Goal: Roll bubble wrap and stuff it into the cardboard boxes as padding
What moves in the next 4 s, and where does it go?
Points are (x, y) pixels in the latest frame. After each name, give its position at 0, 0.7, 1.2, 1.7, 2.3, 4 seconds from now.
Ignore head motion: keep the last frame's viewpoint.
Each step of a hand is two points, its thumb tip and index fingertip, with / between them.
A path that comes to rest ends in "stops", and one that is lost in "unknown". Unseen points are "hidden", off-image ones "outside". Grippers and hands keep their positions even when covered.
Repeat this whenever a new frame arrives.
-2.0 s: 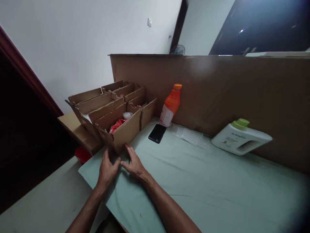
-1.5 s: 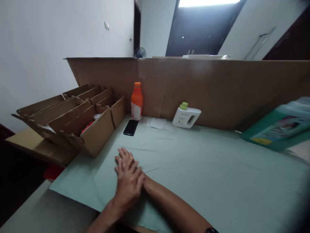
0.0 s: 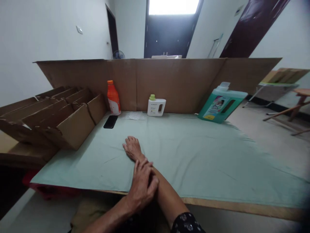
left hand: (152, 177)/(154, 171) (126, 157)/(124, 149) (126, 157)/(124, 148) (131, 160)/(130, 149) (136, 168)/(135, 153) (105, 133)/(107, 132)
right hand: (123, 144)/(124, 142) (214, 160)/(219, 157) (271, 186)/(278, 187) (243, 168)/(239, 173) (143, 151)/(143, 145) (68, 115)/(69, 112)

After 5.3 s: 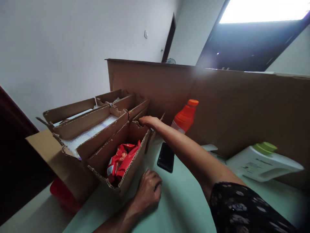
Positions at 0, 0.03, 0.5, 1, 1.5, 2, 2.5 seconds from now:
small bubble wrap piece: hidden hidden hidden (152, 124) (212, 153) stops

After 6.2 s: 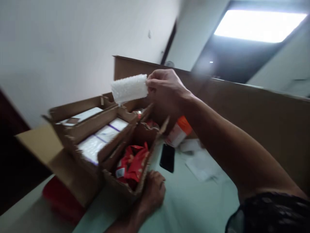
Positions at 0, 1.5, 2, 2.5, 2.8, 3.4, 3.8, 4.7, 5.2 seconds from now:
cardboard box with red snack packets: (132, 162) (132, 162) (132, 162) (132, 162) (132, 162) (132, 162) (132, 162) (159, 197) (178, 221)
long bubble wrap strip: hidden (129, 82) (241, 145) (222, 166) (224, 166) (219, 165) stops
curled bubble wrap piece: (129, 89) hidden (212, 155) stops
left hand: (163, 185)/(168, 185) (164, 185)/(169, 180) (164, 186)/(168, 188) (165, 187)/(166, 187) (164, 185)/(167, 186) (165, 190)/(168, 190) (153, 198)/(146, 175) unknown
right hand: (148, 84)/(145, 86) (132, 79)/(131, 80) (261, 150)/(255, 145) (228, 174)/(229, 169) (225, 173)/(227, 171) outside outside outside outside

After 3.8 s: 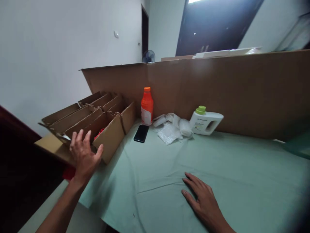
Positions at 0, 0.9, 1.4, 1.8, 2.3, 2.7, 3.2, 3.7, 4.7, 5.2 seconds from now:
cardboard box with red snack packets: (103, 137) (118, 151) (129, 160) (185, 162) (185, 166) (183, 162) (185, 159) (191, 146) stops
wide bubble wrap sheet: (169, 134) (169, 134) (169, 134) (169, 134) (169, 134) (265, 194) (285, 201) (285, 201) (204, 226) outside
long bubble wrap strip: (185, 127) (185, 127) (185, 127) (185, 127) (184, 129) (262, 192) (266, 197) (266, 197) (203, 209) outside
right hand: (184, 190)/(182, 180) (137, 211)/(137, 175) (157, 194)/(161, 166) (228, 197)/(217, 180) (192, 132)/(189, 127) (291, 204)/(277, 185) (219, 187)/(212, 175) (247, 194)/(243, 177) (204, 214)/(198, 201) (223, 193)/(225, 183)

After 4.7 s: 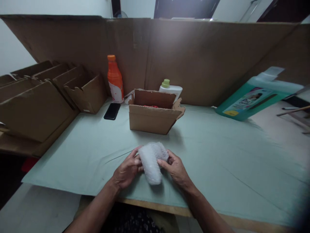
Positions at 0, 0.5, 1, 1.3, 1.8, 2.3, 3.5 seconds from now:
wide bubble wrap sheet: (153, 165) (156, 199) (159, 197) (115, 167) (88, 143) (88, 143) (87, 157)
long bubble wrap strip: (155, 155) (160, 183) (168, 177) (158, 166) (157, 165) (148, 150) (146, 147)
left hand: (141, 159)/(144, 147) (142, 170)/(145, 158) (147, 200)/(151, 180) (109, 158)/(114, 146) (138, 178)/(132, 174) (120, 142)/(120, 132) (70, 155)/(76, 155)
right hand: (156, 159)/(156, 152) (172, 142)/(175, 136) (181, 174)/(182, 164) (173, 170)/(169, 166) (183, 144)/(184, 141) (180, 152)/(182, 146) (119, 177)/(123, 144)

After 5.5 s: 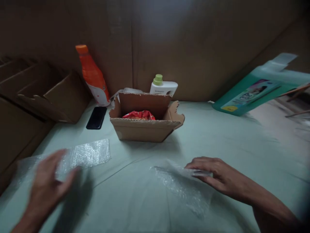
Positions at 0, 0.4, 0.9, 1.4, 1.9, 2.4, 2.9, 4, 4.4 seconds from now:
wide bubble wrap sheet: (184, 184) (159, 189) (147, 169) (147, 169) (147, 189) (128, 198) (127, 195) (135, 183) (139, 186)
right hand: (195, 172)/(186, 171) (180, 165)/(175, 158) (163, 139)/(164, 137) (165, 143)/(164, 135) (183, 216)/(169, 202) outside (158, 209)/(150, 210) (150, 177)/(151, 174) (147, 220)/(140, 209)

